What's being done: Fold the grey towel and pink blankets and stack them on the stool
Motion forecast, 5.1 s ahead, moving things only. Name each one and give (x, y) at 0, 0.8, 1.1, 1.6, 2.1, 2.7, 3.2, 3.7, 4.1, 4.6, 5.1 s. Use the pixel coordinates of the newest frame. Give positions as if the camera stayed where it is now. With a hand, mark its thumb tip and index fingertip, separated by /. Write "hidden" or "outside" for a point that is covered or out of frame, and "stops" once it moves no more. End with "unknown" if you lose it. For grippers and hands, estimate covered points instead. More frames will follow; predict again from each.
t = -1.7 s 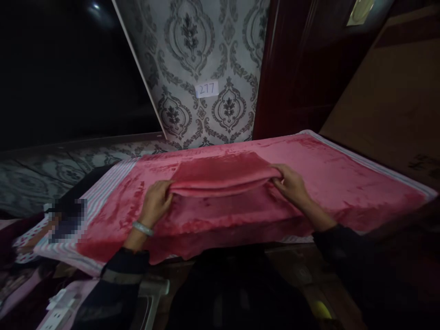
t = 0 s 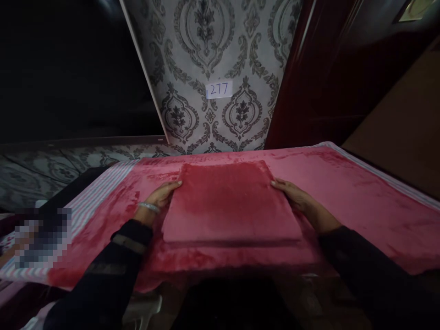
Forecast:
left hand: (185, 185)/(185, 186) (181, 218)/(179, 216) (176, 217)/(176, 216) (191, 176)/(187, 166) (202, 176)/(194, 170) (199, 176)/(194, 169) (216, 206)/(216, 189) (205, 256)/(218, 234) (213, 185)/(218, 177) (244, 171)/(249, 171) (243, 177)/(248, 173)
right hand: (270, 183)/(263, 182) (282, 213)/(276, 209) (284, 212)/(283, 202) (260, 169)/(261, 157) (245, 175)/(247, 169) (245, 172)/(246, 166) (213, 180)/(207, 174) (210, 183)/(205, 176) (220, 264)/(202, 239) (234, 196)/(226, 184) (248, 254)/(230, 232)

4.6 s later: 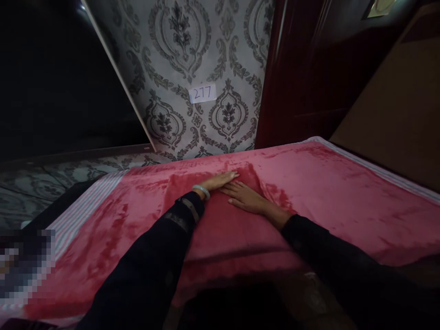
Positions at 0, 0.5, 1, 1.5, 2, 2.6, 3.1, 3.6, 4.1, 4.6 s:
left hand: (234, 174)/(239, 173) (234, 180)/(239, 175) (257, 179)/(261, 175) (259, 179)/(262, 171) (225, 178)/(231, 178) (226, 183)/(232, 180) (198, 186)/(205, 180) (199, 187)/(207, 180) (186, 191)/(193, 183) (185, 190)/(190, 182)
right hand: (226, 201)/(218, 189) (240, 263)/(221, 241) (245, 210)/(235, 194) (275, 294)/(251, 252) (214, 214)/(205, 200) (234, 307)/(209, 276) (188, 223)/(181, 208) (195, 320)/(172, 291) (169, 255)/(159, 235) (170, 316)/(152, 284)

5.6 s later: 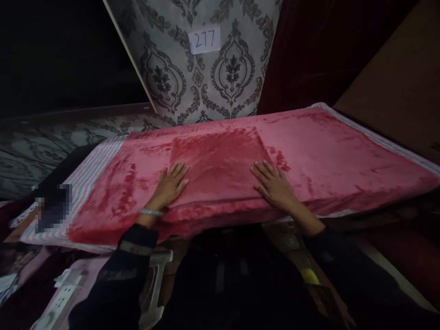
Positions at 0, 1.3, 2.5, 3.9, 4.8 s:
left hand: (188, 180)/(189, 167) (182, 159)/(178, 148) (181, 138)/(177, 142) (204, 174)/(198, 160) (217, 187)/(223, 171)
right hand: (252, 185)/(248, 168) (241, 136)/(243, 128) unknown

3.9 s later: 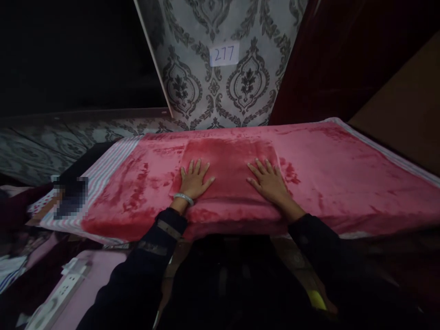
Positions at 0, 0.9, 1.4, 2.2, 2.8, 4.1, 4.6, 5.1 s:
folded pink blanket: (230, 169) (230, 169) (230, 169) (230, 169) (230, 169) (228, 170) (243, 188) (236, 171)
left hand: (213, 180)/(208, 165) (225, 194)/(232, 178) (221, 194)/(233, 183) (238, 177)/(236, 163) (213, 148)/(209, 142) (190, 168)/(188, 166) (204, 204)/(204, 194) (198, 195)/(194, 184)
right hand: (247, 180)/(247, 167) (282, 176)/(282, 168) (282, 180)/(282, 166) (249, 166)/(250, 154) (245, 149)/(249, 142) (273, 167)/(272, 163) (313, 188)/(311, 194) (275, 147)/(276, 146)

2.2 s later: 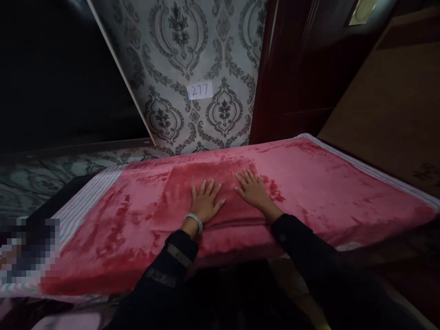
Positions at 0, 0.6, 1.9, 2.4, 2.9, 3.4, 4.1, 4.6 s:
folded pink blanket: (213, 194) (213, 194) (213, 195) (229, 213) (219, 198) (243, 212) (249, 215) (243, 211)
left hand: (224, 200)/(222, 185) (198, 173)/(195, 166) (174, 198)/(172, 195) (188, 239)/(189, 225) (180, 231)/(175, 218) (249, 280)/(263, 276) (233, 179)/(228, 168) (222, 161)/(216, 163)
right hand: (235, 187)/(235, 175) (229, 170)/(233, 163) (256, 188)/(256, 183) (297, 206)/(296, 212) (254, 170)/(256, 168) (276, 173)/(267, 179) (273, 178)/(269, 177) (275, 174)/(270, 170)

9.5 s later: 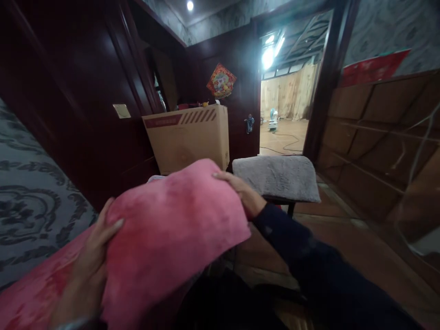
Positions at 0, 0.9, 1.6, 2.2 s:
folded pink blanket: (175, 234) (276, 167) stops
right hand: (212, 177)/(209, 178) (298, 147)/(294, 147) (294, 136)/(293, 132) (275, 152)/(271, 149)

